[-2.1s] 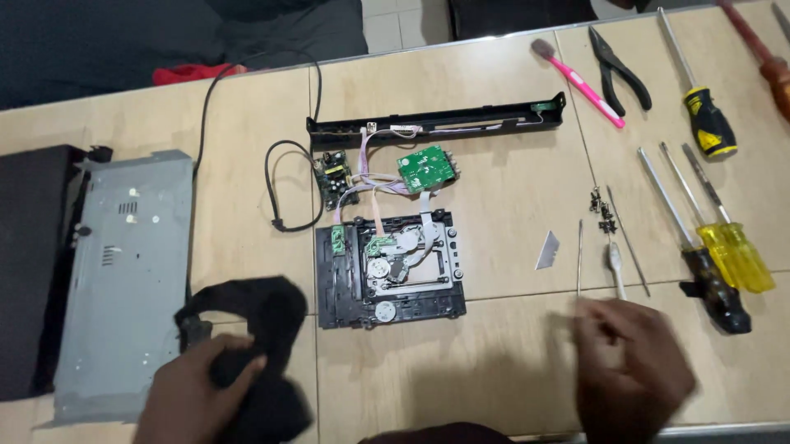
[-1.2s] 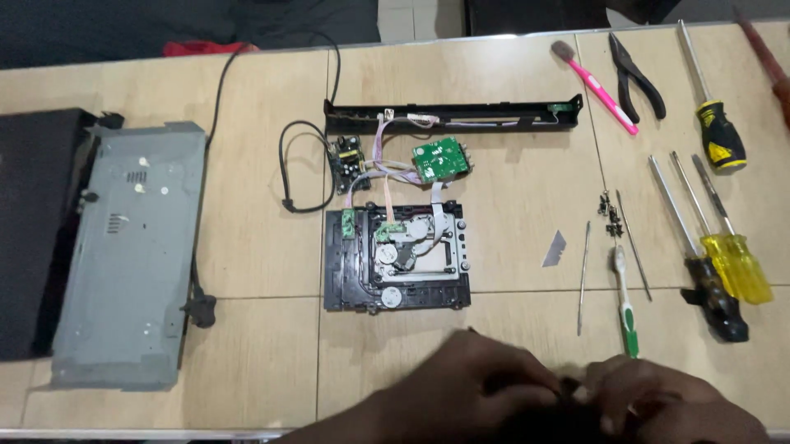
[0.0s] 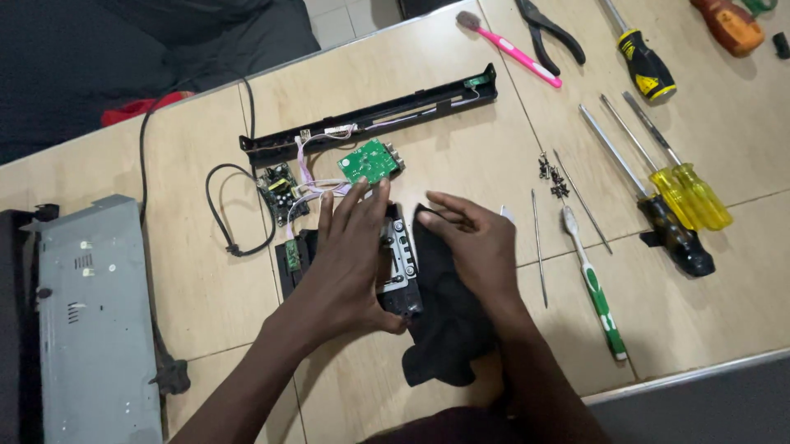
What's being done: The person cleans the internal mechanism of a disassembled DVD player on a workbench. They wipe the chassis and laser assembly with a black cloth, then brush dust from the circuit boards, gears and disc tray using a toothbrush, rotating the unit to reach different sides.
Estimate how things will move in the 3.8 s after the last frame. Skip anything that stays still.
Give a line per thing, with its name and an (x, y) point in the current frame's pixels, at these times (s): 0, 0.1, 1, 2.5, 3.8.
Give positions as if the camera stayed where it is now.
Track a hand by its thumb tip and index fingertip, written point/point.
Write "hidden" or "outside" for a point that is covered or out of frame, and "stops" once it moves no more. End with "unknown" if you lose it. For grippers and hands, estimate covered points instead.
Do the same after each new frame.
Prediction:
black cloth: (447, 314) (442, 307) (449, 324) (437, 377) hidden
left hand: (413, 335)/(386, 189) (414, 334)/(385, 191) (412, 345)/(390, 210) (407, 331)/(375, 194) outside/(274, 380)
right hand: (421, 218)/(428, 193) (409, 208)/(411, 198) (408, 216)/(405, 205) (423, 309)/(418, 299) outside

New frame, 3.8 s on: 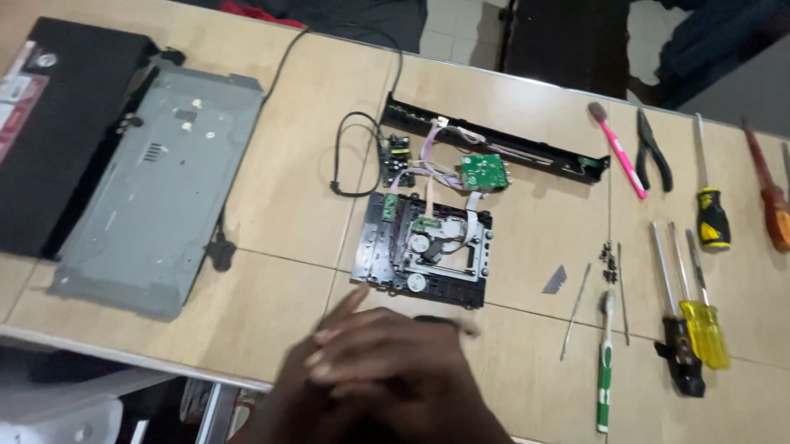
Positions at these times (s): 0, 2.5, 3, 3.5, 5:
green and white toothbrush: (606, 360) hidden hidden (615, 416) (635, 382)
left hand: (364, 369)/(360, 298) (268, 352)/(275, 338) (304, 314)/(304, 282) (330, 228)/(315, 190) (421, 271)/(421, 227)

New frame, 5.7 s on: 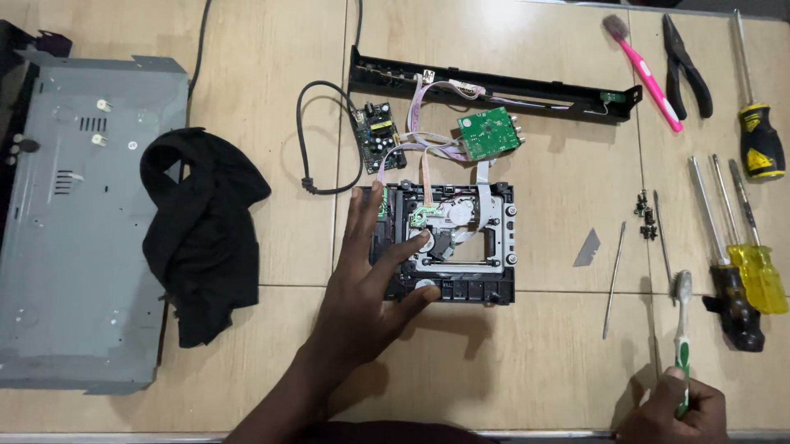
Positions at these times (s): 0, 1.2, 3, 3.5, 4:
green and white toothbrush: (683, 350) (674, 348) (689, 360) (696, 359) (663, 338)
left hand: (436, 290)/(429, 239) (437, 287)/(424, 238) (406, 313)/(331, 209) (404, 346)/(359, 191) (407, 321)/(357, 193)
right hand: (679, 372)/(663, 393) (675, 367)/(662, 392) (677, 369)/(671, 399) (691, 377)/(660, 406) (651, 355)/(643, 388)

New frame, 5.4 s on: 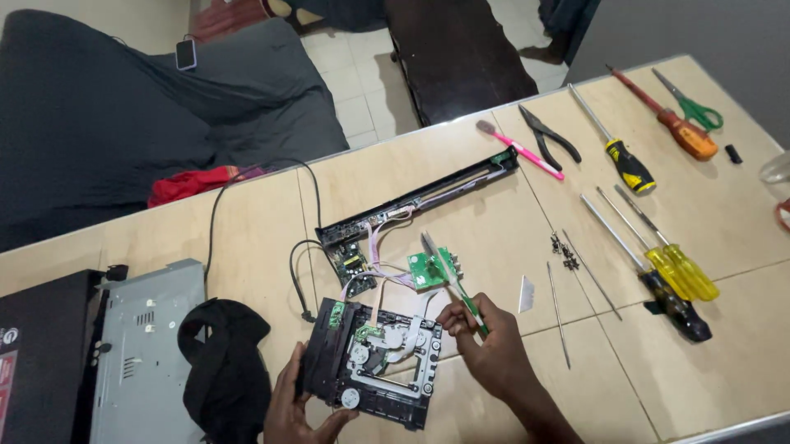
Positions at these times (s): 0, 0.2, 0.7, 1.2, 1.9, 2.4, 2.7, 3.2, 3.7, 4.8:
green and white toothbrush: (458, 286) (458, 286) (456, 286) (453, 289) (456, 296) (465, 299) stops
DVD drive mechanism: (372, 364) (372, 361) (378, 363) (385, 367) (389, 371) (397, 366) (401, 363) (401, 361) (402, 362) (402, 345)
left hand: (356, 408)/(299, 347) (353, 400)/(301, 346) (363, 412)/(304, 355) (343, 412)/(312, 364) (363, 420)/(356, 381) (375, 423)/(364, 390) (381, 420)/(362, 384) (395, 425)/(341, 379) (390, 404)/(352, 379) (381, 372)/(323, 340)
right hand: (458, 324)/(448, 319) (458, 323)/(447, 319) (453, 316)/(445, 316) (454, 312)/(449, 315) (457, 313)/(455, 318) (460, 313)/(473, 328) (464, 313)/(481, 329) (473, 317)/(475, 322) (469, 316)/(470, 322) (463, 323)/(478, 328)

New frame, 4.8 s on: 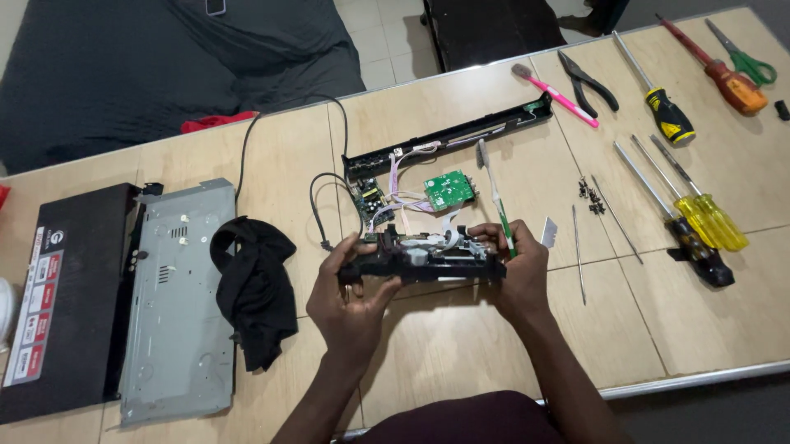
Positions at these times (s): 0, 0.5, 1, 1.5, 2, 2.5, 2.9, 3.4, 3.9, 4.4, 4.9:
green and white toothbrush: (497, 201) (529, 207) (499, 235) (469, 217) stops
DVD drive mechanism: (422, 259) (417, 244) (412, 228) (411, 217) (407, 220) (405, 215) (400, 214) (401, 210) (403, 209) (405, 211) (405, 228)
small round black part: hidden (392, 271) (392, 271) (392, 271) (398, 253) (406, 229) (403, 232) (414, 224) (410, 219) (403, 255) (397, 285)
left hand: (402, 275)/(350, 238) (397, 256)/(350, 219) (394, 234)/(347, 193) (398, 222)/(352, 185) (385, 227)/(351, 200) (384, 225)/(356, 196) (380, 224)/(357, 206) (381, 217)/(359, 200) (389, 219)/(358, 198) (389, 223)/(357, 197) (384, 240)/(356, 213)
right hand: (482, 248)/(497, 251) (511, 227)/(509, 246) (512, 262)/(518, 261) (451, 280)/(449, 269) (388, 280)/(393, 270) (416, 235)/(420, 226) (425, 233)/(427, 226) (431, 241)/(436, 226) (432, 235)/(437, 218) (431, 232)/(432, 230) (412, 293)/(405, 288)

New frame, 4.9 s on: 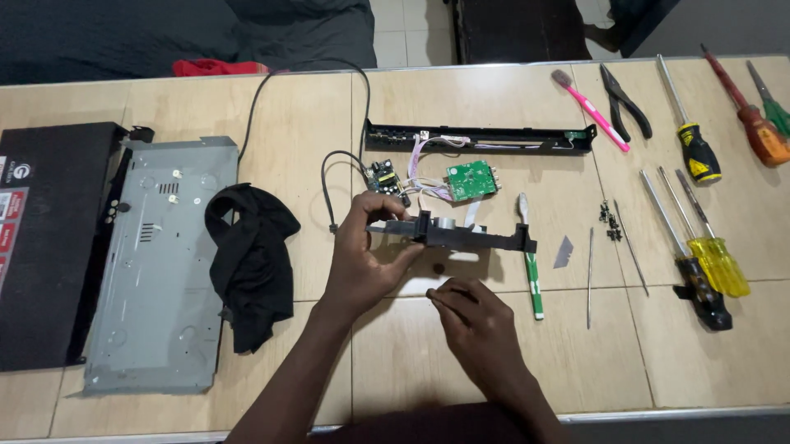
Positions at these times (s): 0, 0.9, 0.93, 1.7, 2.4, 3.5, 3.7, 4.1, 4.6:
green and white toothbrush: (531, 259) (521, 260) (521, 258) (529, 237) stops
DVD drive mechanism: (449, 234) (435, 248) (435, 248) (436, 267) (435, 271) (450, 276) (452, 280) (457, 279) (447, 267)
small round black part: (431, 294) (414, 297) (414, 297) hidden hidden hidden hidden hidden hidden
left hand: (422, 243)/(400, 210) (415, 258)/(392, 240) (415, 260)/(391, 242) (418, 300)/(389, 265) (396, 308)/(376, 251) (374, 268)/(386, 255) (374, 270)/(387, 260) (372, 266)/(389, 261) (372, 259)/(378, 236)
right hand: (435, 299)/(429, 293) (518, 281)/(523, 277) (518, 281)/(524, 276) (539, 274)/(533, 264) (500, 296)/(508, 260) (519, 290)/(532, 270) (520, 298)/(525, 272) (524, 300)/(525, 276) (509, 285)/(525, 258)

